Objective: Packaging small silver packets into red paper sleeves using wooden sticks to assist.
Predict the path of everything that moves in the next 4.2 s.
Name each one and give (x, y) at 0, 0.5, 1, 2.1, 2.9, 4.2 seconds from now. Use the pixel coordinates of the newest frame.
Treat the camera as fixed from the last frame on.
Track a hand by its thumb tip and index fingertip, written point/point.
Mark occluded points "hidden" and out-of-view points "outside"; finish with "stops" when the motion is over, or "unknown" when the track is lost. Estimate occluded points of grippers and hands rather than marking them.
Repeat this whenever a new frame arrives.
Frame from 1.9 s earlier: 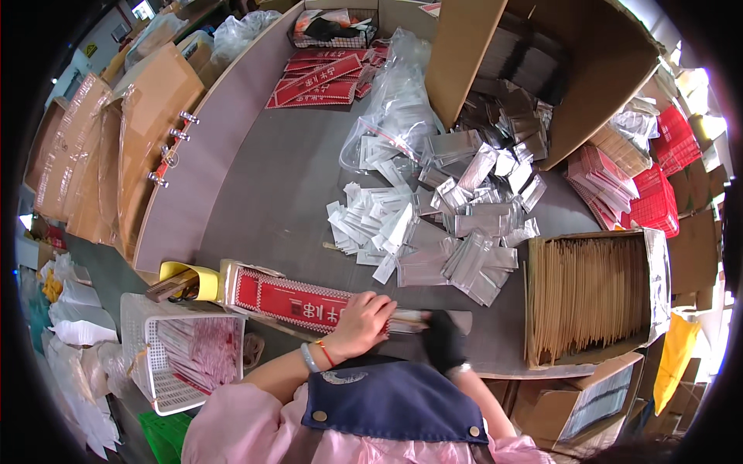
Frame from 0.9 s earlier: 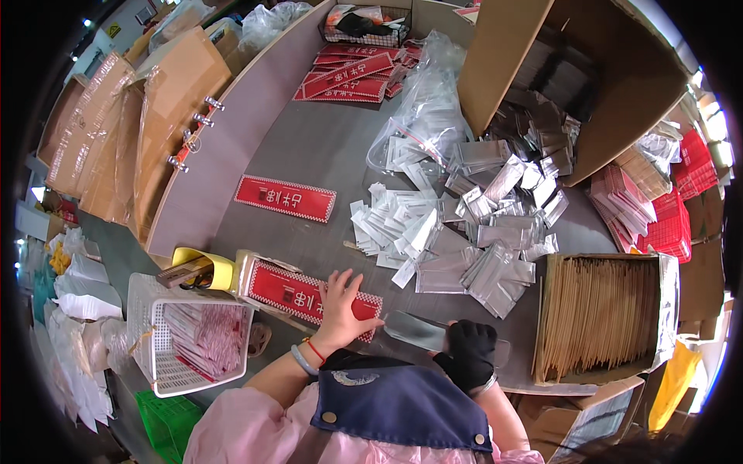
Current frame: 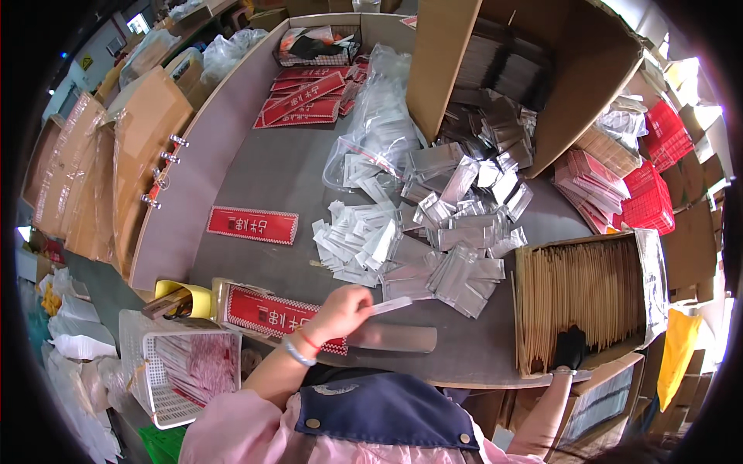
flat metal blade: (392, 338) (392, 338) (392, 338) (416, 336) (398, 337) (398, 337)
red paper sleeve: (282, 317) (282, 317) (290, 322) (244, 228) stops
wooden sticks: hidden (590, 284) (393, 337) hidden hidden hidden
small silver and white packets: (391, 305) (398, 303) (389, 342) hidden hidden hidden
small silver and white packets: hidden hidden hidden hidden (386, 239) (391, 334)
left hand: (373, 307)/(366, 304) (380, 312)/(374, 307) (364, 355)/(368, 322) (355, 332)/(332, 292) (384, 258)/(375, 244) (356, 348)/(359, 319)
right hand: (563, 333)/(569, 329) (574, 332)/(579, 325) (427, 348)/(425, 341) (413, 354)/(427, 327) (457, 323)/(471, 303) (451, 352)/(439, 337)

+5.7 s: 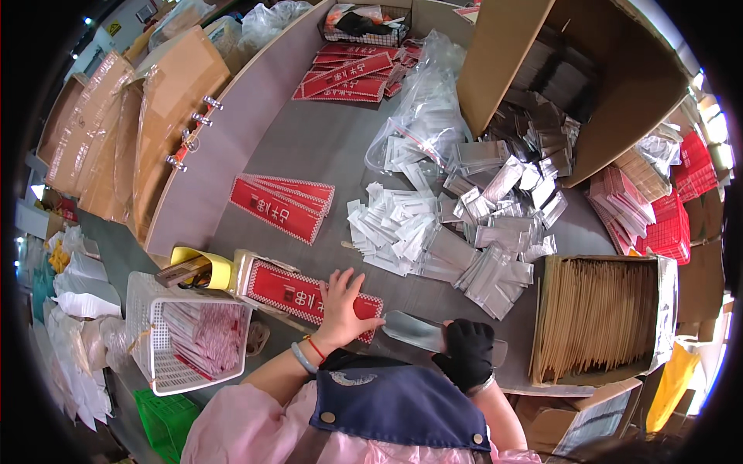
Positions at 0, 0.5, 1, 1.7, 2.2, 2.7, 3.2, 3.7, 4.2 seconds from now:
flat metal blade: (432, 335) (409, 326) (440, 335) stops
small silver and white packets: hidden hidden (410, 234) (479, 278) (475, 263) (434, 260) (431, 262) (430, 262) (410, 327)
left hand: (380, 323)/(361, 277) (404, 275)/(399, 241) (405, 246)/(400, 227) (463, 294)/(464, 286) (464, 299)/(464, 291) (417, 284)/(418, 273) (413, 282)/(422, 254) (414, 284)/(414, 269) (393, 331)/(402, 318)
right hand: (437, 356)/(448, 326) (420, 333)/(437, 305) (523, 338)/(541, 324) (573, 339)/(586, 334) (580, 329)/(603, 326) (561, 330)/(580, 317) (561, 340)/(567, 341) (563, 343)/(569, 341) (576, 338)/(576, 337)

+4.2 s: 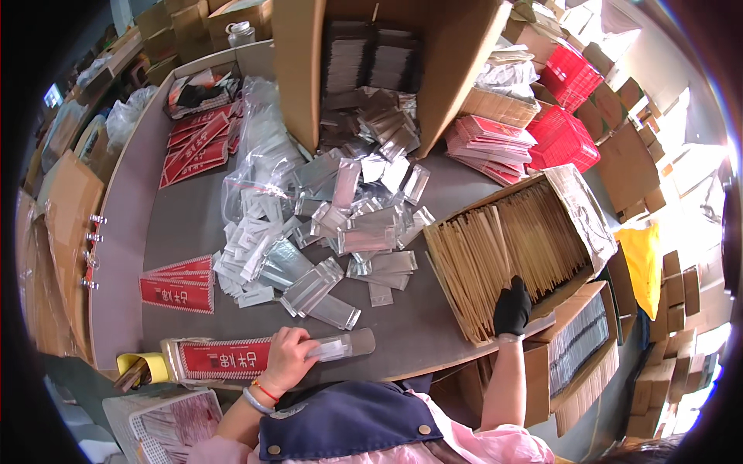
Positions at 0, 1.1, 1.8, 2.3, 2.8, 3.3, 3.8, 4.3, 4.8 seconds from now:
flat metal blade: (358, 342) (328, 347) (345, 338) (311, 354) (342, 350) stops
red paper sleeve: (238, 358) (233, 360) (172, 283) stops
red paper sleeve: hidden hidden (228, 359) (228, 359) (228, 359) (228, 359) (228, 359) (235, 358) (244, 359)
wooden sticks: (504, 244) hidden hidden hidden hidden hidden hidden hidden (332, 347)
small silver and white packets: hidden hidden hidden hidden (288, 251) (322, 290) (336, 286) (339, 351) (328, 352)
left hand: (316, 358)/(317, 344) (315, 359)/(318, 352) (303, 354)/(272, 322) (295, 343)/(266, 310) (283, 263)/(280, 257) (315, 300)/(305, 301) (325, 307)/(325, 284) (323, 355)/(327, 344) (311, 373)/(307, 344)
right hand: (500, 286)/(501, 284) (343, 362)/(336, 331) (365, 354)/(364, 327) (316, 367)/(312, 337) (385, 327)/(387, 307) (443, 303)/(453, 286) (503, 288)/(511, 284) (494, 298)/(493, 294) (371, 350)/(359, 339)

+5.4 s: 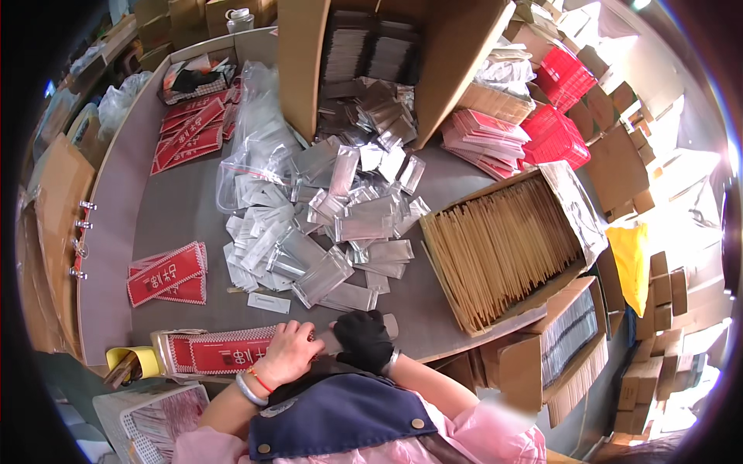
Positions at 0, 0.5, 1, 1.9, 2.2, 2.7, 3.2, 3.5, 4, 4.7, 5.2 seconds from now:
flat metal blade: (332, 340) (348, 331) (319, 347) (337, 342) (337, 342) (337, 342) (327, 342) (341, 322) (334, 340) (317, 337) (317, 337)
red paper sleeve: (241, 351) (164, 281) stops
red paper sleeve: hidden (221, 351) (221, 351) (221, 351) (221, 351) (227, 351) (230, 351) (180, 300) (152, 305) stops
wooden sticks: hidden hidden hidden hidden (502, 232) (330, 339) hidden hidden hidden hidden hidden
small silver and white packets: hidden hidden hidden (333, 278) (336, 326) (327, 342) hidden hidden hidden hidden hidden
small silver and white packets: hidden hidden hidden hidden hidden hidden hidden hidden hidden (280, 295) (332, 276)
left hand: (310, 357)/(318, 343) (296, 346)/(265, 311) (298, 346)/(262, 311) (325, 295)/(318, 282) (329, 332)/(322, 323) (313, 363)/(307, 331) (316, 349)/(319, 334) (258, 320)/(257, 314) (298, 344)/(259, 311) (276, 304)/(268, 301) (321, 294)/(315, 275)
right hand: (336, 358)/(334, 325) (359, 350)/(366, 320) (325, 364)/(322, 333) (498, 271)/(506, 267) (512, 272)/(514, 267) (365, 340)/(358, 329) (337, 353)/(337, 322) (361, 342)/(368, 312) (361, 356)/(360, 326) (492, 273)/(500, 263) (507, 275)/(512, 268)

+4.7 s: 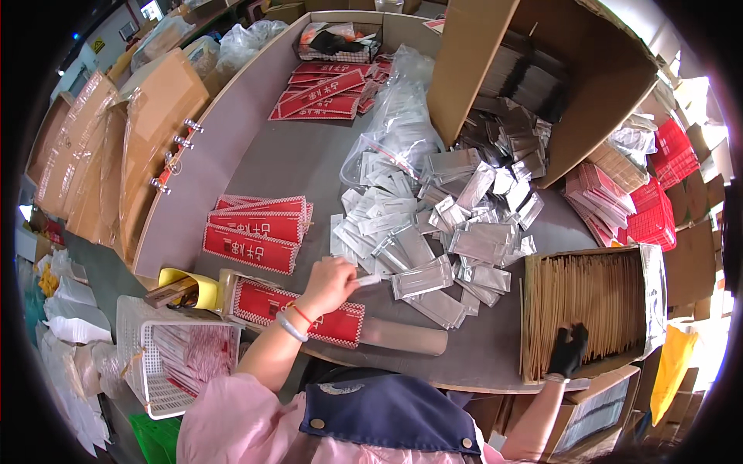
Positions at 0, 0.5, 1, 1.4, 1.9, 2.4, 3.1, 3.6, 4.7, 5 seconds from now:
red paper sleeve: (290, 311) (290, 311) (303, 315) (298, 318) (287, 282) (249, 231) stops
red paper sleeve: hidden hidden hidden hidden (285, 312) (285, 312) (285, 312) (285, 312) (301, 317) (304, 316)
small silver and white packets: (368, 280) (426, 280) (398, 337) (397, 336) hidden hidden hidden hidden hidden hidden
small silver and white packets: hidden hidden hidden hidden hidden hidden (381, 223) (421, 280) (399, 335) hidden
left hand: (360, 287)/(354, 282) (408, 293)/(411, 274) (370, 347)/(377, 317) (376, 349)/(386, 319) (361, 318)/(365, 315) (363, 327)/(340, 287) (370, 234)/(366, 225) (406, 293)/(407, 274) (377, 349)/(387, 316) (382, 343)/(393, 323)
right hand: (562, 329)/(572, 322) (571, 336)/(577, 330) (466, 350)/(461, 336) (429, 343)/(433, 334) (421, 353)/(437, 334) (419, 358)/(436, 329) (482, 324)/(496, 308) (566, 333)/(573, 332) (440, 339)/(439, 331) (396, 350)/(408, 321)

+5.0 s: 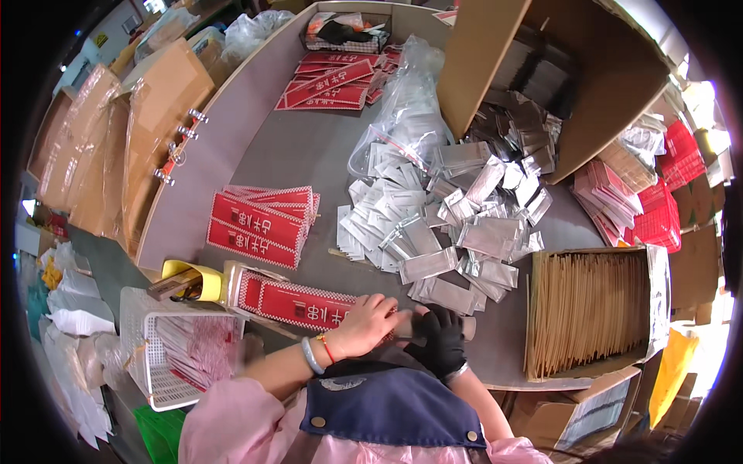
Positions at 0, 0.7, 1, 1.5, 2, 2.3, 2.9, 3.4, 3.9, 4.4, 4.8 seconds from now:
flat metal blade: (411, 325) (430, 329) (391, 327) (413, 332) (413, 332) (413, 332) (413, 332) (413, 332) (438, 322) (409, 334) (403, 328)
red paper sleeve: (311, 309) (261, 212) stops
red paper sleeve: hidden (297, 303) (297, 303) (297, 303) (297, 303) (297, 303) (303, 308) (319, 311) (257, 221) (255, 247) (255, 247)
small silver and white packets: hidden hidden hidden hidden (434, 263) (438, 281) (401, 331) hidden hidden hidden hidden
left hand: (389, 336)/(401, 317) (375, 323)/(354, 279) (375, 322)/(356, 275) (386, 220)/(390, 212) (416, 274)/(411, 263) (417, 292)/(413, 284) (375, 343)/(383, 311) (392, 340)/(409, 312) (344, 284)/(338, 256) (372, 322)/(351, 277) (376, 237)/(372, 214)
right hand: (403, 344)/(417, 316) (430, 351)/(447, 324) (390, 347)/(403, 315) (502, 321)/(518, 304) (571, 333)/(579, 333) (576, 333)/(582, 330) (449, 346)/(444, 333) (399, 342)/(408, 320) (435, 347)/(457, 323) (407, 354)/(423, 328) (432, 328)/(449, 306)

